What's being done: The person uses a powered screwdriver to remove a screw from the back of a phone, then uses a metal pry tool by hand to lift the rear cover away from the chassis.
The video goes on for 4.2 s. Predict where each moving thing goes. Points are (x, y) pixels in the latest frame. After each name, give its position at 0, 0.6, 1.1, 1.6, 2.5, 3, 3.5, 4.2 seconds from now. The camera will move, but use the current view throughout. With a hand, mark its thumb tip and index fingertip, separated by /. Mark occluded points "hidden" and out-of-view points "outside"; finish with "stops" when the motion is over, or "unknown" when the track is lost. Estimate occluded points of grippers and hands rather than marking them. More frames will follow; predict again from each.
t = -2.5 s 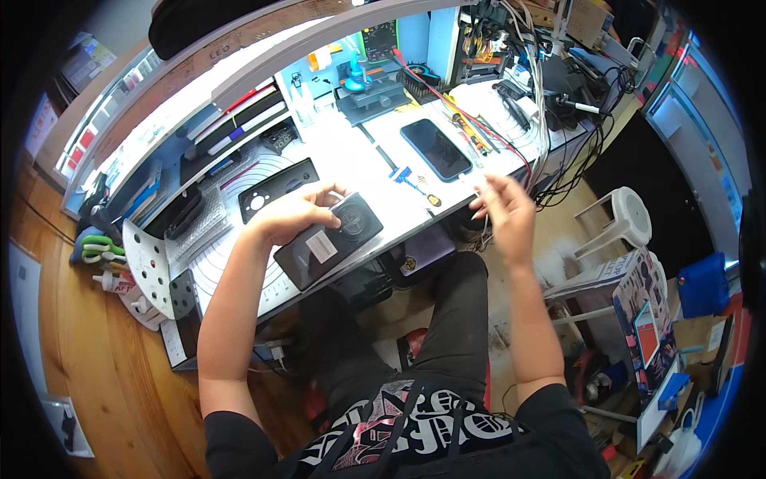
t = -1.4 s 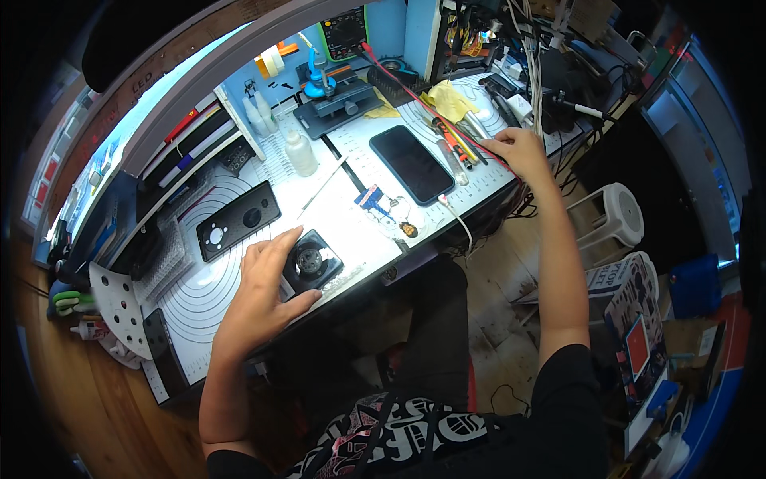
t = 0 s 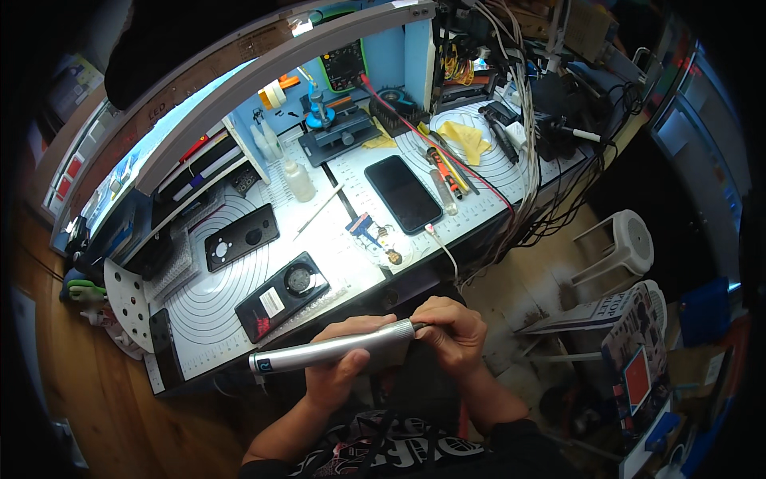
silver powered screwdriver: (333, 347) (332, 386) (296, 380) (284, 376) (255, 356) (252, 380) (241, 388) (285, 378)
thin metal screwdriver bit: hidden hidden hidden hidden (368, 263) (328, 368) (315, 384) hidden
left hand: (364, 355)/(372, 324) (378, 377)/(372, 349) (339, 375)/(332, 348) (321, 375)/(318, 347) (248, 360)/(271, 336) (245, 381)/(272, 362) (236, 389)/(263, 371) (323, 396)/(315, 384)
right hand: (416, 327)/(418, 319) (432, 251)/(423, 260) (428, 104)/(424, 98) (423, 132)/(424, 124) (389, 243)/(382, 243) (348, 363)/(342, 355) (332, 384)/(329, 377) (292, 407)/(280, 376)

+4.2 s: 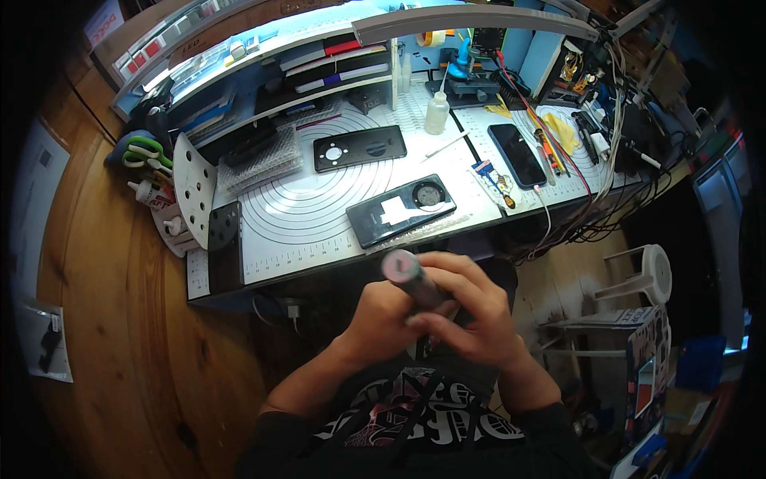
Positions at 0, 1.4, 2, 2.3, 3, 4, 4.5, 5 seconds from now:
silver powered screwdriver: (415, 281) (445, 120) (443, 121) (444, 121) (445, 121) (454, 118) hidden hidden
left hand: (441, 310)/(435, 296) (384, 244)/(375, 195) stops
right hand: (424, 311)/(431, 270) (459, 130)/(428, 121) (452, 138)/(436, 116) unknown

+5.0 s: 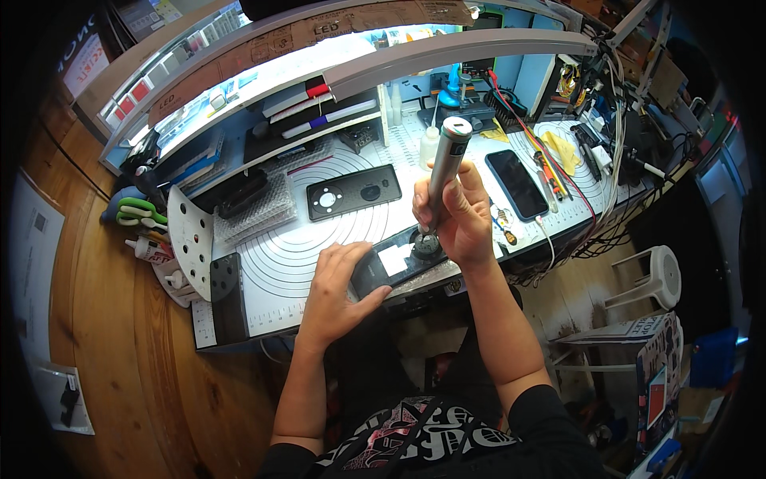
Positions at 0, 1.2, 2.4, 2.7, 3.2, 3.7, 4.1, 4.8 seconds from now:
black phone with round camera and white sticker: hidden (400, 258) (398, 239) (378, 205) (388, 224) (365, 211) (308, 213) (280, 254)

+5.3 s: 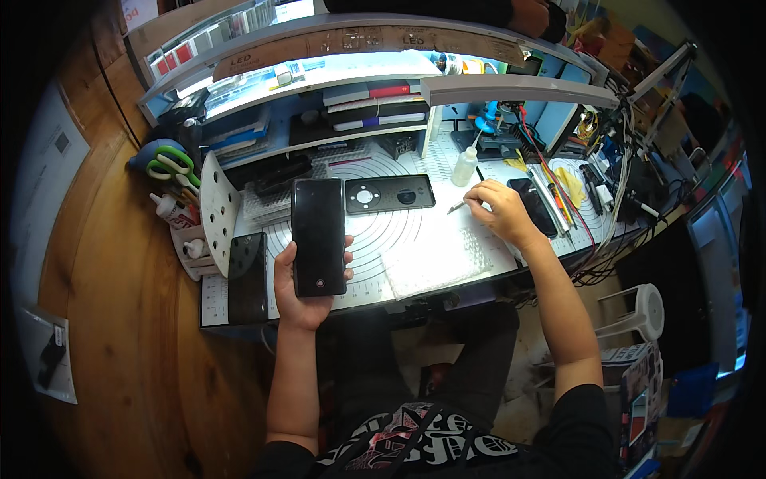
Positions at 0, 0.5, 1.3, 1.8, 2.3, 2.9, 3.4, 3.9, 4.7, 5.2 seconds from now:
slim metal pry tool: (463, 204) (472, 202) (472, 202) (472, 202) (472, 202) hidden hidden hidden (514, 191) (559, 207)
right hand: (472, 204)/(472, 200) (442, 250)/(441, 243) (346, 356)/(343, 349) (354, 339)/(352, 332) (349, 374)/(345, 366) (439, 199)/(441, 194) (424, 198)/(422, 197) (443, 195)/(442, 193) (519, 187)/(522, 185) (566, 210)/(563, 205)

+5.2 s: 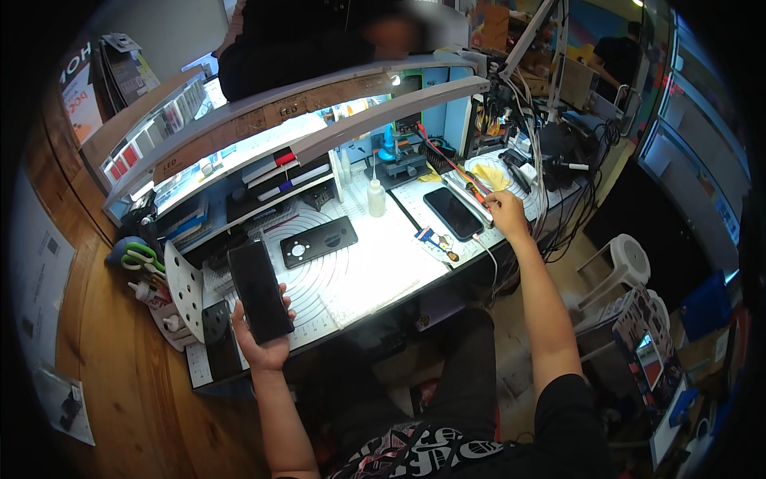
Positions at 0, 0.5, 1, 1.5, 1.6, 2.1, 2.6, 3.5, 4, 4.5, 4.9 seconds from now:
black phone with round camera and white sticker: (260, 292) (260, 292) (258, 296) (257, 294) (261, 292) (254, 295) (280, 289) (380, 306) (382, 304) (389, 308) (396, 310)
left hand: (234, 302)/(266, 280) (234, 303)/(265, 281) (234, 304)/(265, 281) (233, 304)/(265, 282) (236, 304)/(267, 281) (231, 306)/(262, 283) (251, 301)/(288, 276) (345, 315)/(382, 297) (351, 312)/(390, 294) (357, 315)/(399, 298) (374, 323)/(404, 299)
right hand: (493, 201)/(490, 197) (452, 227)/(454, 221) (424, 256)/(426, 247) (376, 259)/(377, 260) (378, 259)/(379, 259) (428, 247)/(427, 243) (604, 358)/(606, 357) (403, 374)/(398, 328) (430, 317)/(427, 286) (434, 324)/(431, 296) (449, 314)/(447, 289)

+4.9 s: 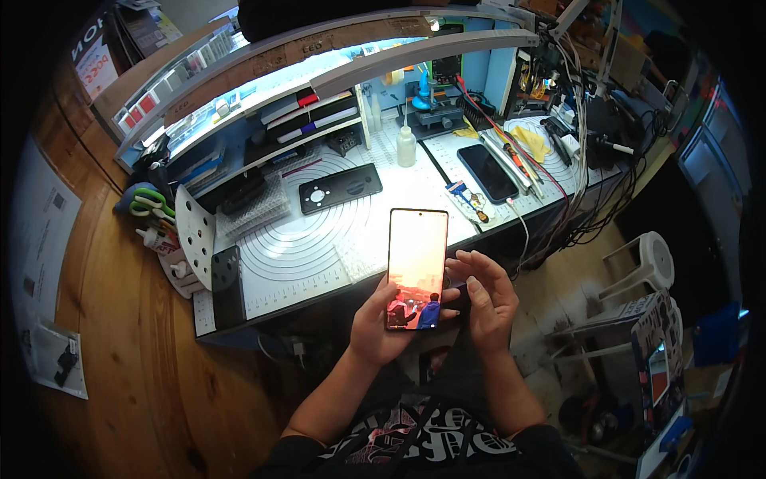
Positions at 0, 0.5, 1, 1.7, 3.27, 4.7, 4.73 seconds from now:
black phone with round camera and white sticker: (415, 269) (420, 268) (438, 268) (426, 285) (381, 251) (390, 261) (388, 261)
left hand: (389, 281)/(425, 259) (410, 297)/(421, 258) (437, 306)/(423, 247) (394, 297)/(407, 271) (348, 243)/(386, 209) (387, 279)/(406, 248) (385, 278)/(404, 246)
right hand: (473, 282)/(474, 254) (474, 286)/(477, 259) (439, 294)/(436, 283) (443, 302)/(431, 287) (451, 298)/(438, 293) (425, 311)/(416, 303) (427, 310)/(418, 301)

